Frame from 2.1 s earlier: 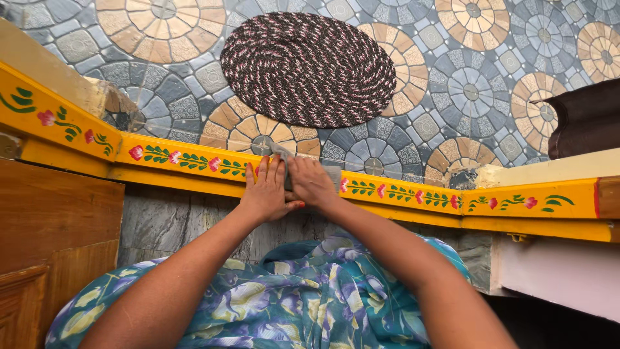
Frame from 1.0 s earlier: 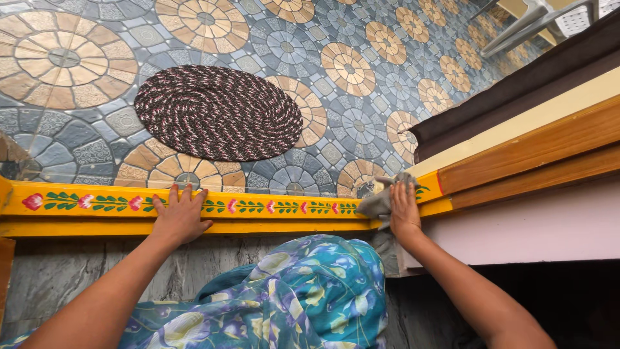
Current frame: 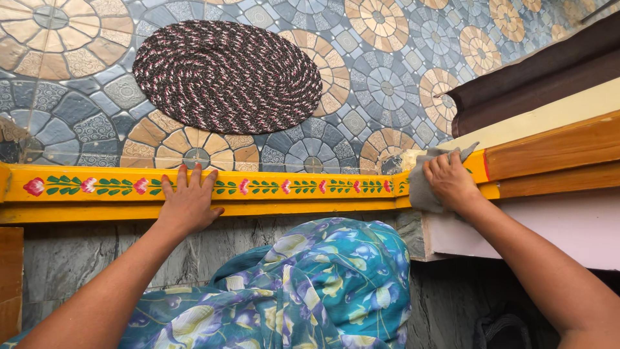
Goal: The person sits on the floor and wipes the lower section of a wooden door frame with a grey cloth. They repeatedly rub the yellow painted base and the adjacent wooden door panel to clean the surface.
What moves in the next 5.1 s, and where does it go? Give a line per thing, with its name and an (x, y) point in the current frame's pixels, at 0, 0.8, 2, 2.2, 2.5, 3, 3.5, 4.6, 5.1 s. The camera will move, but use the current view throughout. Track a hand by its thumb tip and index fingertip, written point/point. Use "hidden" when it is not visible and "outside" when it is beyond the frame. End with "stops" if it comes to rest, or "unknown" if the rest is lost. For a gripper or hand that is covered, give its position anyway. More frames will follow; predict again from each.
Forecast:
grey cloth: (431, 179) (392, 176) (208, 213) (204, 222) (207, 218) hidden outside (74, 165) (238, 198)
right hand: (444, 191)/(430, 160) (380, 201)/(382, 175) (225, 187)/(221, 173) (236, 189)/(231, 179) (225, 169)/(223, 161) unknown

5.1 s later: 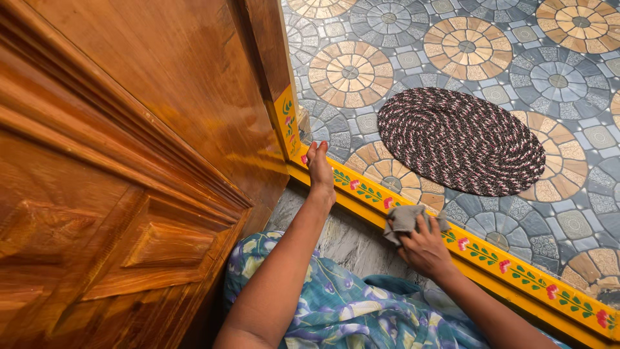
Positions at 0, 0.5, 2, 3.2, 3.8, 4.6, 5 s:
grey cloth: (409, 222) (319, 171) (411, 238) (412, 229) (408, 232) (331, 193) (305, 180)
left hand: (324, 145)/(319, 142) (375, 154)/(362, 148) (388, 223)/(385, 214) (374, 216)/(380, 207) (432, 229)/(426, 207) (362, 194)/(355, 180) (325, 171)/(317, 162)
right hand: (397, 246)/(396, 229) (315, 192)/(305, 175) (431, 230)/(436, 221) (463, 230)/(460, 223) (456, 224)/(456, 225) (462, 221)/(462, 232) (459, 220)/(460, 232)

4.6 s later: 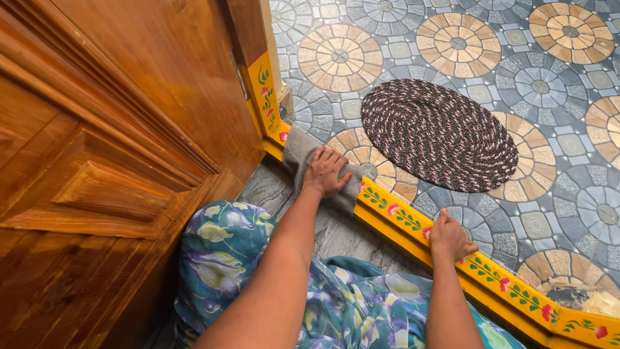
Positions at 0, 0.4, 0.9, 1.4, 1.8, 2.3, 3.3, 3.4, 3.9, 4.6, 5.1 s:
grey cloth: (320, 170) (295, 154) (333, 177) (382, 211) (365, 197) (295, 151) (360, 201) (347, 190) (296, 151) (305, 153) (367, 186)
left hand: (350, 173)/(345, 160) (316, 147)/(309, 137) (368, 182)/(360, 173) (432, 224)/(426, 219) (401, 200)/(390, 192) (321, 145)/(313, 138) (395, 206)/(387, 195) (381, 196)/(372, 186) (325, 154)/(315, 150) (326, 177)/(338, 154) (396, 221)/(415, 195)
right hand: (445, 210)/(443, 221) (442, 208)/(441, 221) (440, 203)/(437, 216) (454, 201)/(439, 214) (423, 207)/(427, 214) (387, 220)/(410, 201) (406, 209)/(413, 208) (408, 209)/(413, 209) (405, 210)/(413, 207) (416, 210)/(425, 205) (414, 208)/(424, 206)

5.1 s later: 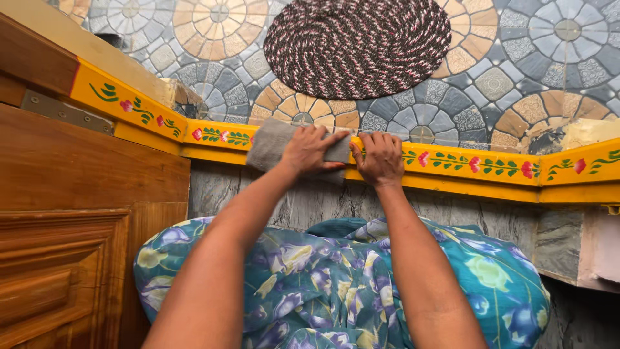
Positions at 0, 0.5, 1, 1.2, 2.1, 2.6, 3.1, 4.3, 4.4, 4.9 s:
grey cloth: (295, 148) (304, 157) (334, 161) (385, 162) (322, 150) (444, 164) (463, 167) (446, 162) (470, 162) (538, 163)
left hand: (343, 168)/(349, 131) (348, 175)/(336, 129) (319, 161)/(291, 137) (331, 165)/(304, 137) (338, 152)/(309, 159) (340, 162)/(308, 150) (347, 159)/(312, 154) (346, 177)/(329, 141) stops
right hand: (351, 146)/(362, 137) (348, 159)/(354, 139) (321, 178)/(317, 150) (376, 177)/(371, 145) (311, 166)/(303, 136) (432, 181)/(422, 145) (455, 184)/(444, 148) (437, 180)/(435, 141) (462, 180)/(467, 141) (532, 197)/(549, 152)

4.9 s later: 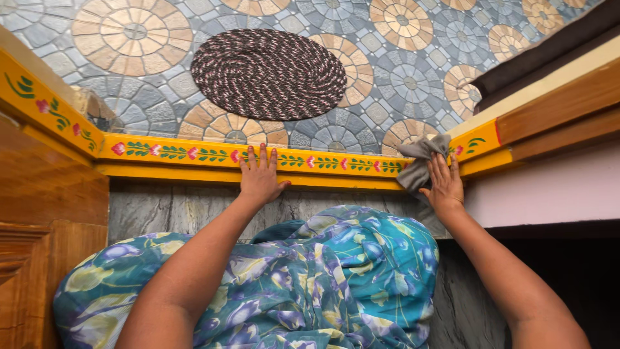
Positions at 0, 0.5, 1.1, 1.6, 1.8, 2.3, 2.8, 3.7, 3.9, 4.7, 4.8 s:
grey cloth: (424, 167) (520, 123) (443, 167) (422, 161) (408, 168) (311, 167) (285, 162) (385, 175) (340, 170) (271, 171) (278, 170)
left hand: (289, 183)/(274, 150) (289, 184)/(277, 151) (291, 187)/(277, 151) (292, 188)/(277, 150) (293, 189)/(277, 150) (290, 172)/(275, 144) (266, 148)/(257, 132) (295, 173)/(283, 146) (302, 173)/(298, 148) (292, 186)/(297, 150) (300, 185)/(306, 149)
right hand: (423, 190)/(430, 159) (503, 156)/(500, 125) (450, 185)/(440, 172) (422, 183)/(416, 164) (401, 185)/(397, 157) (296, 180)/(302, 145) (293, 177)/(297, 140) (355, 155)/(389, 158) (308, 171)/(339, 157) (349, 158)/(350, 147) (348, 156)/(346, 149)

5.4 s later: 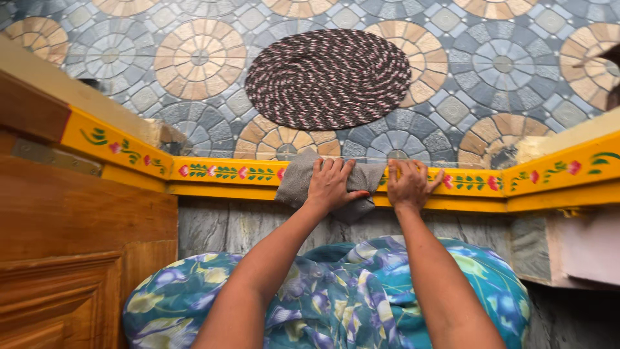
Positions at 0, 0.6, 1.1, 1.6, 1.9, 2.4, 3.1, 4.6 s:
grey cloth: (329, 184) (220, 178) (205, 179) (261, 192) (289, 206) (296, 217) (1, 100) (82, 150)
left hand: (367, 194)/(351, 158) (221, 155)/(206, 150) (193, 164)/(161, 180) (267, 174)/(240, 165) (313, 192)/(290, 165) (136, 152)/(113, 152) (77, 193)/(125, 176) (76, 203)/(79, 177)
right hand: (392, 160)/(396, 162) (394, 166)/(399, 170) (394, 172)/(398, 173) (396, 169)/(401, 170) (336, 188)/(334, 175) (241, 219)/(235, 189) (14, 135)/outside (43, 148)/(29, 117)

